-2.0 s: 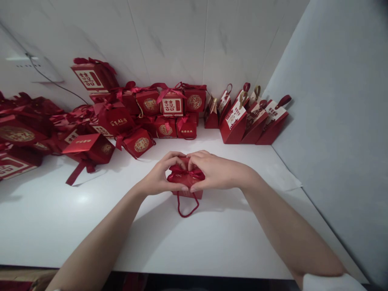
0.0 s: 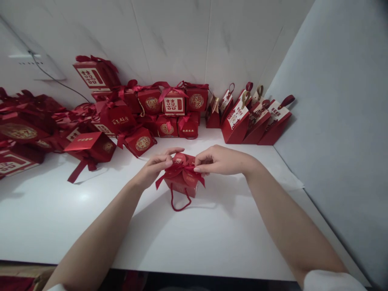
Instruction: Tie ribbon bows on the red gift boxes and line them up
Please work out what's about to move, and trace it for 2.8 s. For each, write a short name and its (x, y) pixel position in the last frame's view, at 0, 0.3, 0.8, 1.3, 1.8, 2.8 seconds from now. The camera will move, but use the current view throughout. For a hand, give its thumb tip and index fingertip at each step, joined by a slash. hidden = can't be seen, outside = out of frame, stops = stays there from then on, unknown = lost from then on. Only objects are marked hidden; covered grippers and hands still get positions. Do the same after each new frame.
left hand: (174, 164)/(170, 173) (175, 163)/(171, 164) (180, 168)/(166, 173) (182, 174)/(180, 169) (179, 164)/(166, 173) (187, 173)/(182, 160)
right hand: (196, 171)/(203, 175) (194, 171)/(205, 173) (194, 171)/(206, 174) (195, 169)/(206, 172) (195, 170)/(207, 174) (188, 162)/(199, 166)

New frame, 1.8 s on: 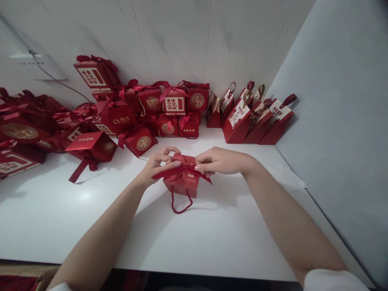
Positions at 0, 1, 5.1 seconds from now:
red gift box with ribbon bow and cord handles: (182, 175) (184, 178) (201, 177)
left hand: (181, 164)/(168, 173) (188, 173)/(183, 160) (168, 170)/(179, 166)
right hand: (197, 170)/(209, 174) (190, 162)/(201, 166) unknown

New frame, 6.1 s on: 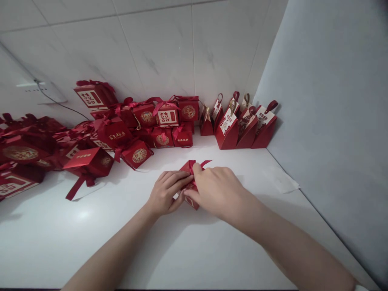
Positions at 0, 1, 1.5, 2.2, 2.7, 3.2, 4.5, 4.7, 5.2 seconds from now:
red gift box with ribbon bow and cord handles: (192, 183) (192, 183) (190, 183) (186, 185) (183, 185) (179, 188) (178, 184) stops
left hand: (185, 191)/(195, 179) (184, 187)/(193, 178) (180, 179)/(178, 182) (176, 178)/(165, 182) (169, 170)/(162, 175) (169, 172)/(166, 174) (172, 172)/(174, 170) (172, 171)/(171, 173) (175, 170)/(169, 173)

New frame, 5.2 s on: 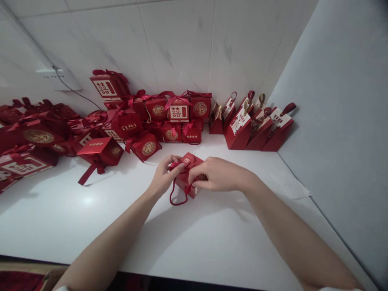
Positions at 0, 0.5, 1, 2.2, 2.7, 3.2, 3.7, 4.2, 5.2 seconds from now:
red gift box with ribbon bow and cord handles: (189, 175) (192, 175) (195, 179) (195, 180) (196, 170) (193, 164) (196, 168) (194, 156) (194, 164)
left hand: (185, 165)/(179, 167) (191, 170)/(186, 159) (191, 171)/(190, 171) (194, 189)/(182, 148) (193, 191)/(194, 168) (189, 180)/(183, 153) (190, 180)/(184, 150) (184, 168)/(187, 155) (186, 172)/(185, 151)
right hand: (199, 183)/(194, 190) (204, 176)/(205, 164) (202, 160)/(208, 166) (215, 164)/(206, 157) (209, 177)/(199, 162) (203, 178)/(200, 156) (201, 180)/(207, 151) unknown

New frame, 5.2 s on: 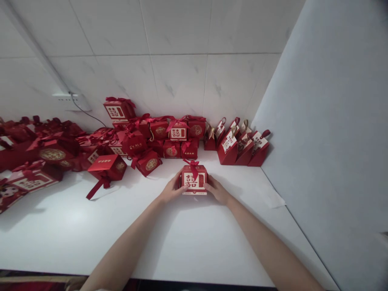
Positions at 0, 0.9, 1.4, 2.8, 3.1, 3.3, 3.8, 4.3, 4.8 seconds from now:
red gift box with ribbon bow and cord handles: (195, 179) (188, 167) (195, 172) (199, 173) (198, 175) (200, 175) (196, 168) stops
left hand: (188, 186)/(187, 167) (176, 169)/(196, 171) (188, 176)/(186, 165) (161, 165)/(159, 165) (177, 170)/(175, 164) (193, 192)/(189, 168) (183, 168)/(193, 170) (184, 172)/(192, 175) (186, 172)/(193, 174)
right hand: (202, 183)/(199, 174) (199, 186)/(200, 169) (204, 183)/(201, 173) (237, 165)/(232, 168) (220, 177)/(223, 164) (204, 193)/(209, 168) (205, 187)/(208, 167) stops

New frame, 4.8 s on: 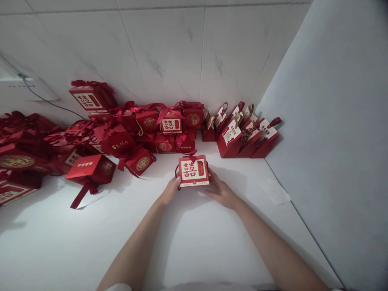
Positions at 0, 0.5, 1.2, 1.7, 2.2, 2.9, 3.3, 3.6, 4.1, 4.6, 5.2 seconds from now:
red gift box with ribbon bow and cord handles: (194, 171) (192, 168) (198, 173) (196, 173) (191, 179) (187, 179) (188, 180) (187, 176) (192, 173) (193, 170) (194, 170)
left hand: (182, 176)/(190, 175) (176, 171)/(190, 175) (182, 172)/(199, 187) (181, 175)/(198, 188) (179, 173)/(193, 173) (183, 173)/(197, 170) (185, 174)/(196, 168) (182, 174)/(197, 173) (181, 176)/(199, 181) stops
right hand: (205, 192)/(207, 167) (205, 192)/(207, 166) (210, 186)/(213, 166) (216, 187)/(219, 174) (211, 198)/(213, 181) (207, 201)/(205, 183) (208, 201)/(206, 183) (207, 200)/(205, 181) (206, 195)/(208, 173) (206, 193)/(209, 171) (206, 192)/(210, 170)

